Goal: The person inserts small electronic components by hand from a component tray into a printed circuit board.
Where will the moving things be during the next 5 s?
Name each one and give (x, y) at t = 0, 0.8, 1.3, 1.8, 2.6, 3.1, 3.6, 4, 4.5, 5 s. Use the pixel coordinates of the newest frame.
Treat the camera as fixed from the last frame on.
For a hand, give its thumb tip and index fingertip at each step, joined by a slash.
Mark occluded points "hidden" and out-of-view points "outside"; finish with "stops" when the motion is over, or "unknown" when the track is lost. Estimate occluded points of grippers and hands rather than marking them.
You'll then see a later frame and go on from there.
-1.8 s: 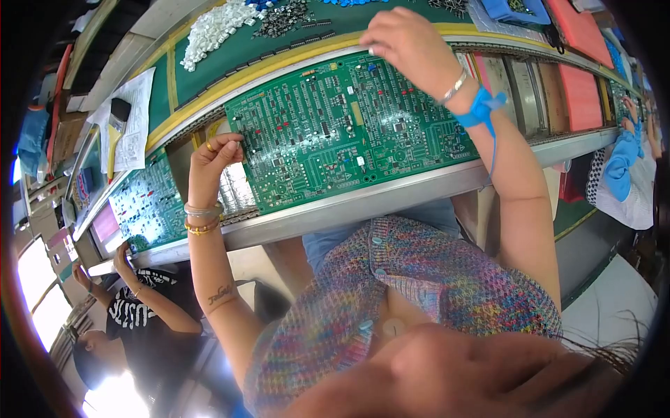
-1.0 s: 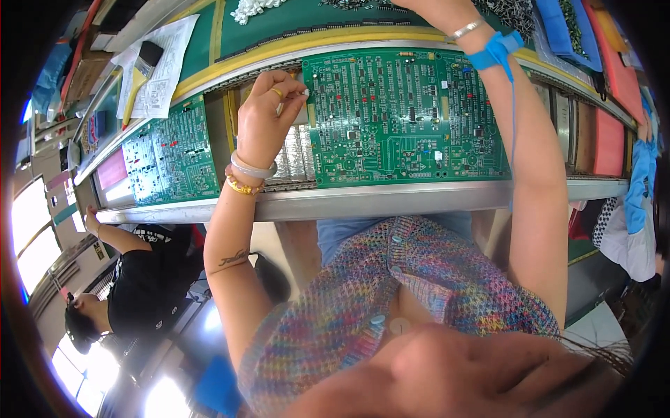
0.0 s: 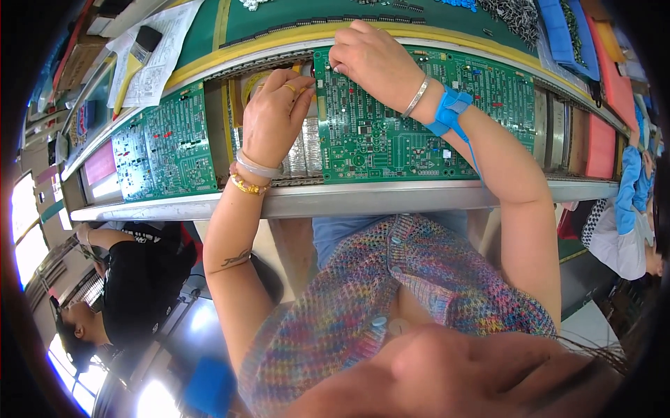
small black component: (333, 68) (323, 65) (336, 54) (336, 53) (337, 55) (334, 58) hidden hidden hidden hidden
small blue component: hidden hidden hidden hidden hidden hidden hidden hidden (375, 81) (355, 54)
left hand: (312, 92)/(312, 83) (301, 94)/(318, 72) (299, 96)/(323, 69) unknown
right hand: (339, 68)/(343, 65) (329, 69)/(330, 62) (341, 55)/(342, 47) (342, 58)/(347, 53) (345, 58)/(351, 55) (345, 59)/(337, 49) outside outside (381, 82)/(378, 71) (365, 54)/(367, 53)

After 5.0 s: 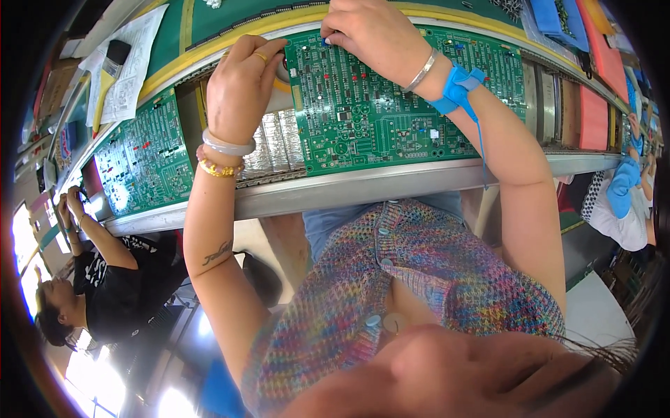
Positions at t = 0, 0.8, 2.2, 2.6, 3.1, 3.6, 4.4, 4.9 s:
green circuit board panel: (138, 157) (138, 157) (133, 145) (211, 107) (353, 91) (373, 103) stops
black IC chip: hidden hidden hidden hidden hidden outside (514, 102) (510, 106)
left hand: (281, 57)/(284, 44) (283, 56)/(286, 44) (116, 199)/(111, 184) (167, 176)/(149, 165) (272, 148)/(251, 131) (346, 0)/outside (456, 95)/(471, 94) (453, 100)/(466, 98)
right hand: (335, 39)/(337, 38) (327, 37)/(331, 31) (419, 158)/(420, 125) (494, 124)/(501, 105) (426, 137)/(419, 119) (438, 181)/(437, 170) (462, 177)/(469, 161) (462, 175)/(468, 161)

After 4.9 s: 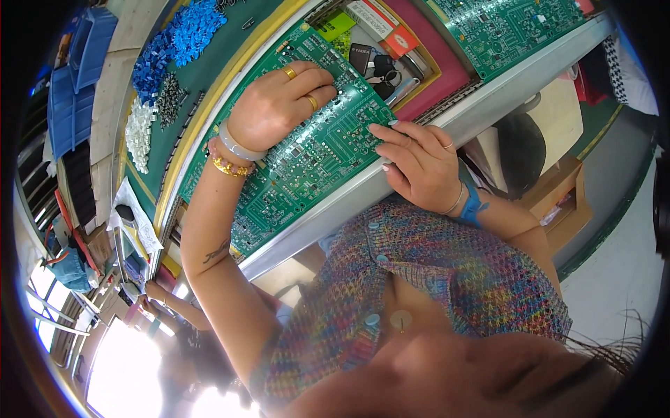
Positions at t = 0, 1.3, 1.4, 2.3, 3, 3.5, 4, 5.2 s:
black IC chip: (336, 92) (314, 106) stops
black IC chip: hidden (194, 104) (193, 105) (226, 183) (248, 176) (251, 176) (253, 174) (247, 175)
left hand: (316, 107)/(328, 93) (207, 95)/(202, 87) (202, 96)/(196, 90) (233, 185)/(238, 168) (252, 184)/(261, 166) (251, 184)/(262, 165) (253, 181)/(264, 163) (247, 182)/(255, 167)
right hand: (389, 164)/(384, 148) (371, 186)/(359, 180) (358, 196)/(345, 192) (329, 219)/(311, 210) (338, 216)/(317, 208) stops

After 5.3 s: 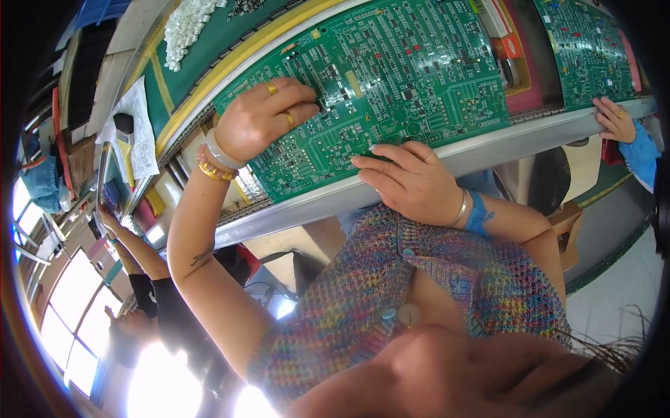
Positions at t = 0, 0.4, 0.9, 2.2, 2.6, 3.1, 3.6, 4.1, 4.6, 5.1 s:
black IC chip: (319, 102) (296, 111) stops
small blue component: hidden hidden hidden (316, 127) (311, 132) (315, 141) hidden hidden hidden hidden
small dark leaded component: hidden hidden hidden hidden hidden hidden hidden outside (335, 153) (338, 148)
left hand: (296, 120)/(314, 105) (299, 4)/outside outside (312, 135)/(309, 124) (309, 138)/(308, 131) (313, 143)/(311, 137) (369, 20)/(363, 9) outside (333, 158)/(332, 150) (336, 155)/(336, 149)
right hand: (382, 185)/(368, 173) (401, 15)/(390, 5) outside (466, 95)/(467, 89) (459, 74)/(453, 60) (450, 67)/(447, 54) outside outside outside (423, 12)/(427, 5)

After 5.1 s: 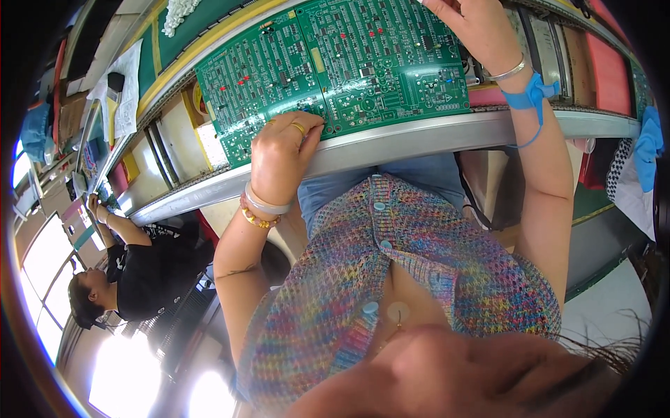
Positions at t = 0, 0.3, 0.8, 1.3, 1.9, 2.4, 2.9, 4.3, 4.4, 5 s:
small dark leaded component: (322, 122) (325, 119) (325, 117) (320, 115) (330, 108) hidden hidden hidden hidden hidden
small dark leaded component: (422, 2) (432, 27) (472, 100) (458, 89) (452, 80) hidden hidden hidden hidden hidden
small white connector: hidden hidden hidden hidden hidden hidden outside (440, 34) (443, 43) (468, 63)
left hand: (319, 130)/(320, 122) (319, 128)/(325, 119) (318, 126)/(324, 117) (312, 124)/(320, 116) (314, 117)/(322, 107) outside outside (307, 116)/(308, 106) stops
right hand: outside (445, 34)/(441, 24) (481, 104)/(480, 95) (467, 94)/(464, 85) (471, 89)/(459, 76) outside outside (448, 46)/(441, 34) (452, 54)/(446, 41) (472, 74)/(470, 61)

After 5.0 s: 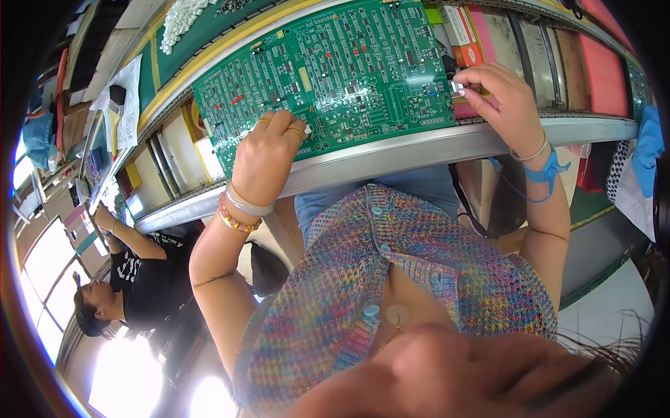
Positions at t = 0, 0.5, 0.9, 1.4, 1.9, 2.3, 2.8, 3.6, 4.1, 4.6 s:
small white connector: (456, 87) (455, 96) (445, 99) (469, 111) (469, 111) (469, 111) (469, 111) (469, 111) (469, 111) hidden
small white connector: hidden hidden hidden hidden hidden (287, 49) (310, 79) (322, 75) (327, 56) (329, 54)
small blue component: hidden hidden hidden outside outside (355, 34) (346, 37) hidden hidden hidden
small black component: hidden hidden hidden hidden hidden hidden hidden hidden outside (362, 33)
left hand: (300, 138)/(303, 128) (282, 149)/(304, 126) (288, 164)/(307, 141) (215, 38)/(211, 32) outside (285, 57)/(286, 44) (309, 88)/(311, 71) (318, 85)/(316, 70) (326, 66)/(324, 54) (315, 53)/(316, 37)
right hand: (465, 92)/(463, 79) (461, 100)/(460, 91) (464, 105)/(452, 94) outside outside (360, 36)/(355, 30) (353, 39)/(353, 33) outside outside (375, 34)/(367, 26)

